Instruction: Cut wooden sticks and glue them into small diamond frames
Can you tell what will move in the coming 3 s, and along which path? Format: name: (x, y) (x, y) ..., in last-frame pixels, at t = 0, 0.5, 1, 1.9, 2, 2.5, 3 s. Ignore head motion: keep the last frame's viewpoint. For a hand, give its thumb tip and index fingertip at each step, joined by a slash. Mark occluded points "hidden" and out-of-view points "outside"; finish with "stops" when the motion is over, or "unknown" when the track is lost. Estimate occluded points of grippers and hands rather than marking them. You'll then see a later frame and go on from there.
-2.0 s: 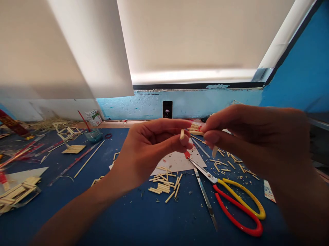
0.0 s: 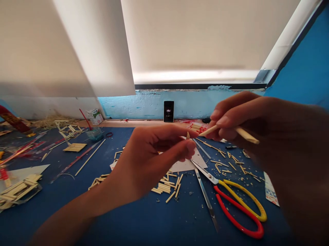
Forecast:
short wooden stick: (188, 136) (196, 146) (194, 142) (191, 136) (191, 137) (189, 136) (188, 135)
L-shaped glued stick piece: (229, 127) (241, 150) (215, 147) (202, 135) (202, 134) (200, 136) (203, 134)
left hand: (199, 147)/(203, 143) (212, 157)/(218, 143) (195, 140)/(200, 140) (198, 148)/(198, 134) (198, 145)/(198, 134) (196, 143)/(197, 134) (193, 140)/(192, 135)

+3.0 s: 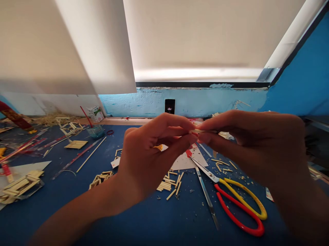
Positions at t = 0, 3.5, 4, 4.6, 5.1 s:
short wooden stick: (191, 133) (220, 167) (227, 163) (226, 169) (188, 126)
red and yellow scissors: (218, 182) hidden hidden hidden (231, 188)
left hand: (196, 138)/(195, 133) (210, 175)/(213, 199) (215, 170)/(215, 180) (212, 172)/(222, 182) (191, 134)/(200, 128)
right hand: (197, 138)/(198, 139) (219, 228)/(202, 178) unknown

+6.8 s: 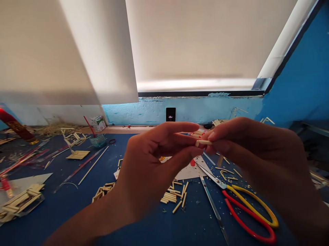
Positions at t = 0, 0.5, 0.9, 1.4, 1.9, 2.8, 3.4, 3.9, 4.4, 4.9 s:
L-shaped glued stick piece: (210, 144) (208, 145) (209, 145) (208, 146) (209, 149) (198, 142) hidden hidden hidden hidden
translucent glue stick: hidden hidden hidden hidden hidden (182, 147) (179, 143) (185, 135) (174, 132) (162, 129)
left hand: (204, 156)/(205, 131) (202, 149)/(209, 140) (200, 147)/(205, 139) (201, 148)/(205, 143) (203, 151)/(203, 146) (168, 146)/(169, 144) (163, 172)/(167, 172) (163, 173)/(166, 173) (161, 173)/(165, 171) (163, 176)/(166, 174)
right hand: (209, 143)/(211, 141) (208, 143)/(208, 142) (206, 142)/(207, 141) (204, 143)/(204, 144) (202, 146)/(204, 148) (188, 142)/(189, 149) (178, 145)/(178, 142) (179, 133)/(178, 131) unknown

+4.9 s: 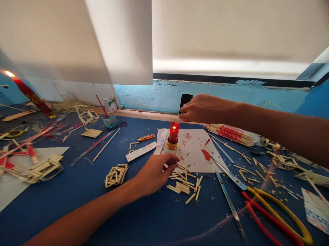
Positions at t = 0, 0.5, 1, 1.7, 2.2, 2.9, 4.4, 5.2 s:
translucent glue stick: (179, 115) (178, 119) (178, 121) (178, 121) (179, 121) (179, 121) (325, 124) (289, 131)
left hand: (177, 165)/(180, 163) (178, 168)/(182, 166) (179, 170)/(182, 170) (178, 170)/(182, 171) (178, 170)/(182, 172) (179, 170)/(182, 171) (288, 137)/(283, 140) (291, 137)/(292, 140)

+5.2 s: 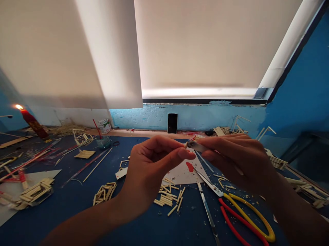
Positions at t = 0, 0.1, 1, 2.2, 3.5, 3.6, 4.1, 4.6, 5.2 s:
short wooden stick: (186, 146) (185, 146) (185, 143) (184, 142) (159, 134) (154, 137) (154, 144) (159, 129) (183, 126)
L-shaped glued stick piece: (239, 169) (236, 169) (231, 159) (227, 157) hidden hidden hidden hidden (204, 129)
translucent glue stick: (197, 145) (196, 146) (195, 142) (194, 140) (177, 134) (173, 135) (170, 138) (178, 156) (177, 159)
left hand: (190, 148)/(184, 150) (190, 148)/(184, 150) (189, 145)/(185, 146) (185, 142)/(186, 143) (161, 135)/(160, 135) (157, 137)/(155, 137) (156, 144)/(155, 144) (162, 131)/(159, 130) (187, 130)/(180, 130)
right hand: (201, 156)/(201, 158) (201, 155)/(200, 155) (200, 150)/(198, 145) (197, 149)/(202, 144) (184, 135)/(187, 138) (180, 135)/(182, 138) (176, 139)/(176, 140) (178, 154)/(179, 151) (208, 131)/(211, 127)

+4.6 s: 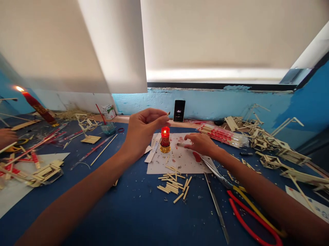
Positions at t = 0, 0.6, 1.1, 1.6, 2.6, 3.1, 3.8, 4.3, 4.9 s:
short wooden stick: (168, 115) (209, 108) (230, 119) (229, 115) (225, 119) (223, 119) (216, 127) (213, 134) (224, 134)
L-shaped glued stick piece: hidden (242, 113) (250, 119) (239, 123) (236, 120) (238, 121) (233, 125) (234, 128) (241, 130)
translucent glue stick: (184, 145) (199, 154) (199, 154) (199, 154) (199, 154) (199, 154) (199, 154) (199, 154) hidden
left hand: (171, 116)/(167, 116) (214, 113)/(206, 113) (236, 127)/(232, 122) (234, 123)/(231, 122) (228, 128)/(226, 120) (228, 129)/(224, 122) (218, 135)/(226, 123) (219, 145)/(222, 121) (222, 141)/(224, 129)
right hand: (185, 143)/(185, 140) (249, 116)/(258, 109) (247, 124)/(262, 119) (235, 130)/(260, 124) (231, 126)/(245, 120) (232, 124)/(249, 115) (228, 131)/(237, 123) (230, 136)/(244, 127) (241, 131)/(248, 129)

